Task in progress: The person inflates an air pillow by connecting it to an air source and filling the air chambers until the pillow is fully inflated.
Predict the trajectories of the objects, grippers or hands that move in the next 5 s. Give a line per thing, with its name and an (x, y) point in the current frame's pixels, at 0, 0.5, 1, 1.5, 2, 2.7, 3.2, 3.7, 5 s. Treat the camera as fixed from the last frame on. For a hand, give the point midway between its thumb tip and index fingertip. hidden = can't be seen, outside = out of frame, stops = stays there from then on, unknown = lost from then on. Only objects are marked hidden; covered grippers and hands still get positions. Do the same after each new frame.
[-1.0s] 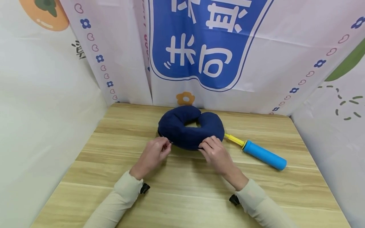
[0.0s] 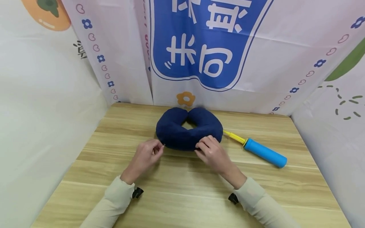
navy blue U-shaped neck pillow: (189, 130) (190, 131) (190, 134) (191, 134) (189, 134) (185, 139) (184, 138) (184, 141) hidden
left hand: (158, 149) (157, 151) (156, 153) (153, 126) (156, 128) (144, 126) (149, 131) (146, 140) unknown
right hand: (190, 148) (185, 151) (198, 149) (218, 140) (213, 136) (213, 141) (209, 138) (213, 135) unknown

